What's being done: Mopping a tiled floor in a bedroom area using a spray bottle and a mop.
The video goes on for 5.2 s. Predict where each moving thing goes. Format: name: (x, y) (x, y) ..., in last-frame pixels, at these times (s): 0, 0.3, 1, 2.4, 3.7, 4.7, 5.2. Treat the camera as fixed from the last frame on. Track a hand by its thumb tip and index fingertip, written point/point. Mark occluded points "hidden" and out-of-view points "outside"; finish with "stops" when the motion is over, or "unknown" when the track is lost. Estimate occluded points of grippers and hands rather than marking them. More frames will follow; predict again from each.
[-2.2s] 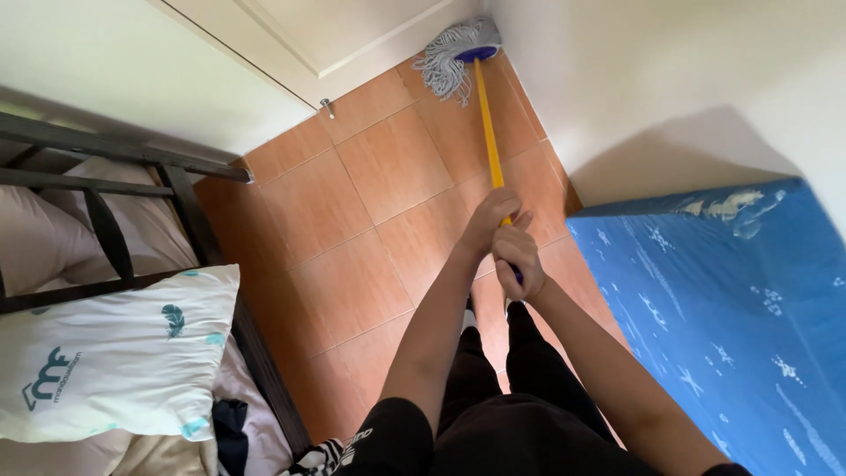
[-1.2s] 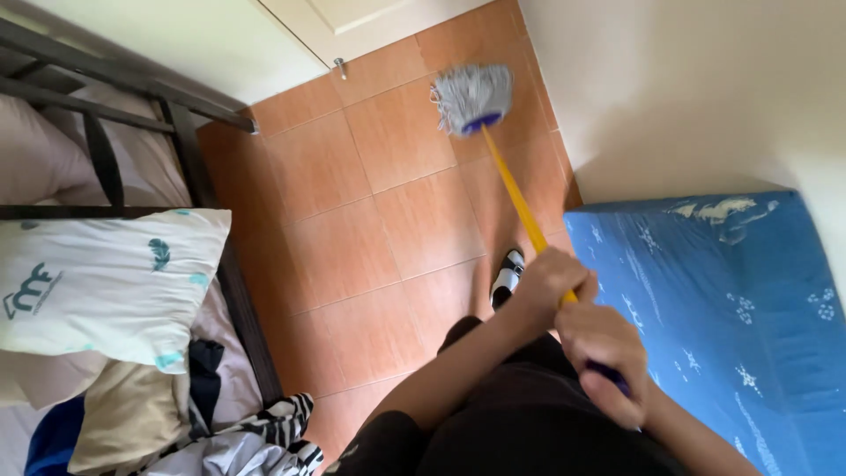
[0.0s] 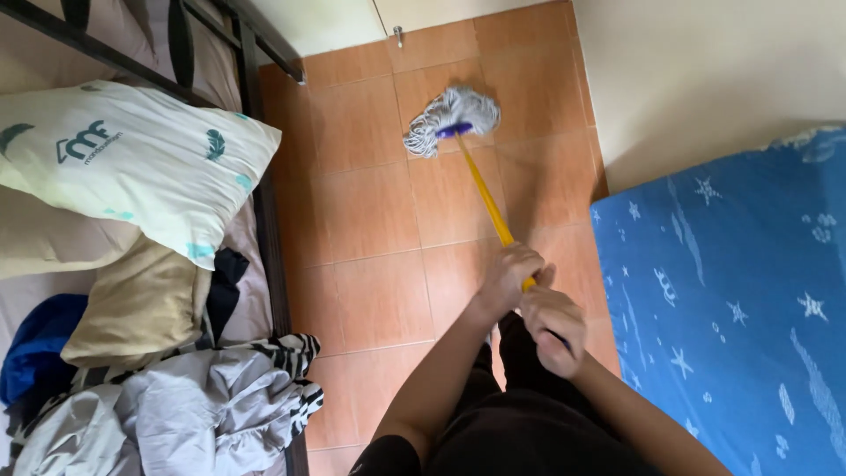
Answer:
string mop with yellow handle: (482, 189) (464, 144) (386, 136) (250, 198) (336, 358) outside outside
left hand: (550, 264)/(529, 276) (524, 220)/(506, 232) (466, 222)/(455, 222) (352, 252)/(339, 272) (417, 411)/(401, 422) outside outside
right hand: (538, 336)/(541, 337) (505, 285)/(515, 283) (454, 261)/(457, 258) (301, 331)/(311, 319) outside outside outside

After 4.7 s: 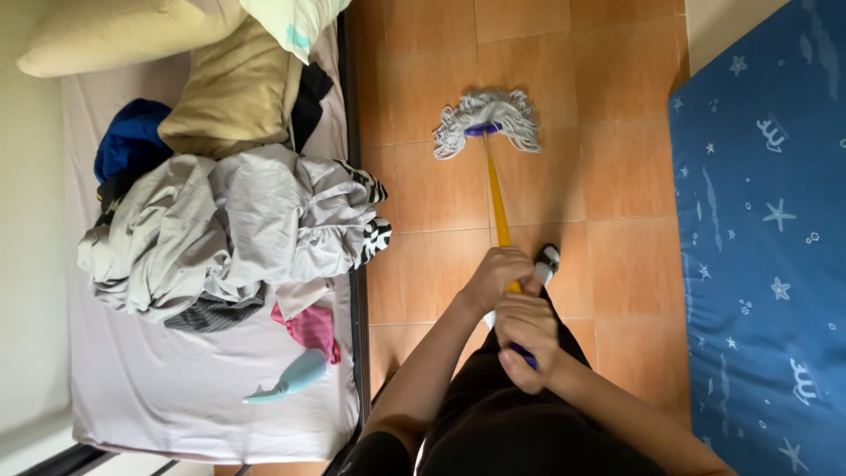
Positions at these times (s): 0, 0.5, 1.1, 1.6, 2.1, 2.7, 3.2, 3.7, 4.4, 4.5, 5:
string mop with yellow handle: (496, 189) (537, 230) (581, 112) (732, 106) (699, 65) (780, 53) outside outside (805, 145) (785, 148) (795, 304)
left hand: (539, 280)/(514, 285) (611, 340)/(573, 336) (604, 213)/(584, 210) (769, 232)/(713, 228) (690, 184)/(672, 185) (787, 199)/(749, 196) (825, 139)/(785, 141) (771, 128)/(743, 125) (803, 268)/(770, 268) (773, 271)/(757, 266) (843, 440)/(816, 432)
right hand: (501, 353)/(514, 345) (587, 425)/(589, 418) (585, 261)/(586, 264) (822, 265)/(806, 273) (686, 225)/(697, 227) (831, 219)/(820, 230) outside/(843, 156) (787, 107)/(782, 118) outside (805, 306)/(798, 304) outside

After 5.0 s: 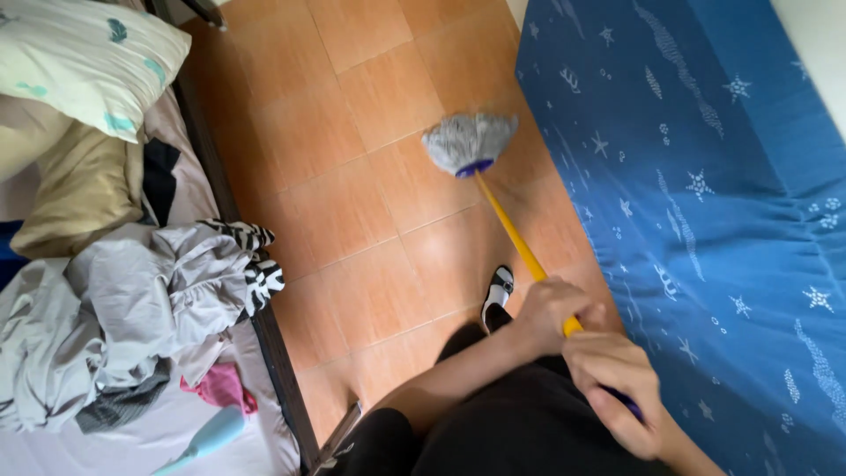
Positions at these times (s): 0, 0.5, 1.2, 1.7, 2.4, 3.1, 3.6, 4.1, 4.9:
string mop with yellow handle: (506, 222) (481, 221) (562, 337) (541, 310) (476, 280) (421, 319) (362, 334) (297, 278) (226, 252)
left hand: (598, 322)/(578, 322) (539, 313)/(518, 315) (652, 437)/(615, 431) (613, 407)/(602, 408) (566, 327)/(559, 328) (531, 345)/(521, 355) (477, 358)/(471, 365) (402, 309)/(398, 313) (328, 275)/(317, 292)
right hand: (586, 400)/(597, 394) (514, 380)/(522, 374) outside outside (587, 418)/(590, 404) (546, 448)/(554, 444) (471, 470)/(490, 462) (375, 368)/(394, 368) (298, 339)/(313, 339)

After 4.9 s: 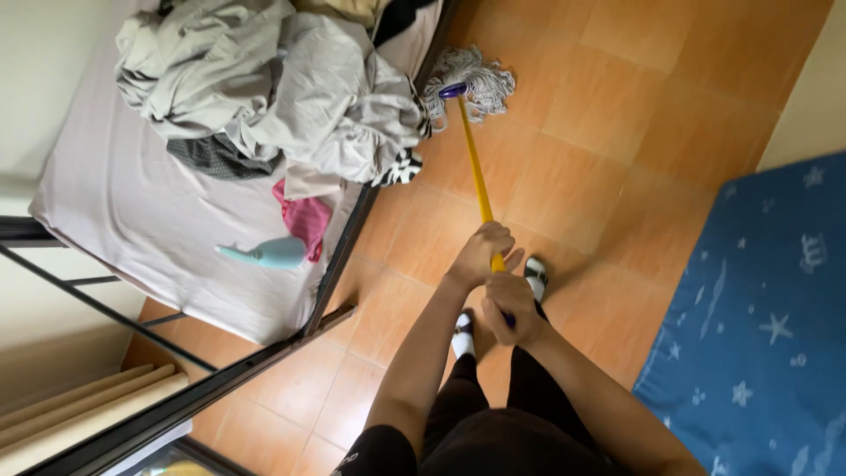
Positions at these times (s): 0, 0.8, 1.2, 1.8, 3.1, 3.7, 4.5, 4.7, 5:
string mop with yellow handle: (473, 157) (516, 137) (498, 199) (431, 308) (432, 412) outside outside outside (498, 454)
left hand: (521, 251)/(499, 255) (567, 218)/(549, 223) (552, 287)/(535, 292) (467, 390)/(453, 391) outside outside outside outside outside
right hand: (488, 299)/(500, 311) (524, 256)/(543, 262) (514, 328)/(535, 346) (420, 442)/(429, 460) outside outside outside outside outside

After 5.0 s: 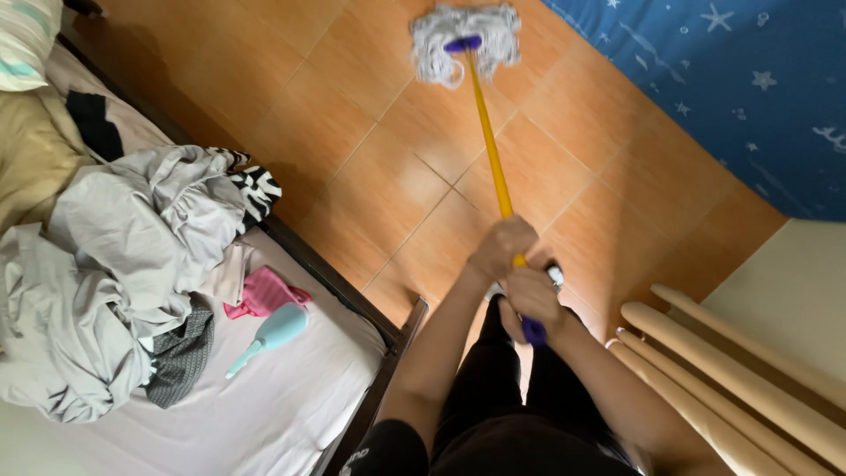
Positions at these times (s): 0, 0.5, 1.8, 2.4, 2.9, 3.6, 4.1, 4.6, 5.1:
string mop with yellow handle: (488, 135) (553, 250) (634, 286) (636, 462) (652, 449) (694, 441) outside (762, 463) outside
left hand: (548, 249)/(524, 251) (622, 388)/(590, 371) (618, 382)/(594, 378) outside outside outside outside outside outside
right hand: (506, 292)/(518, 308) (591, 457)/outside (579, 431)/(587, 452) outside outside outside outside outside outside

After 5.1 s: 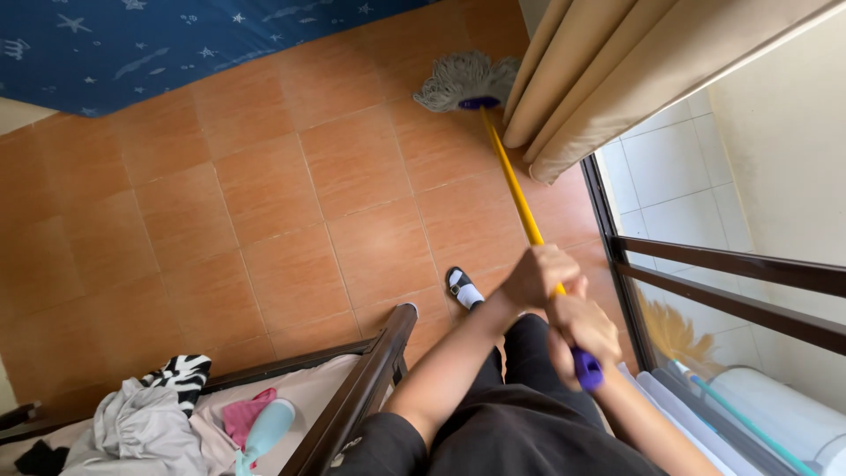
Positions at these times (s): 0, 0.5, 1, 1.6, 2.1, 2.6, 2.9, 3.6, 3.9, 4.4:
string mop with yellow handle: (510, 175) (529, 220) (586, 301) (557, 319) (559, 340) (501, 291) (497, 373) (481, 392) (493, 357) (548, 353)
left hand: (582, 281)/(559, 285) (608, 323)/(589, 331) (708, 368)/(675, 379) (603, 396)/(585, 404) (626, 430)/(604, 423) (577, 363)/(553, 365) (592, 429)/(558, 433) (567, 418)/(537, 421) (562, 366)/(538, 366) (632, 413)/(620, 408)
right hand: (555, 326)/(566, 341) (581, 387)/(587, 387) outside outside outside (557, 453)/(571, 454) outside outside outside outside

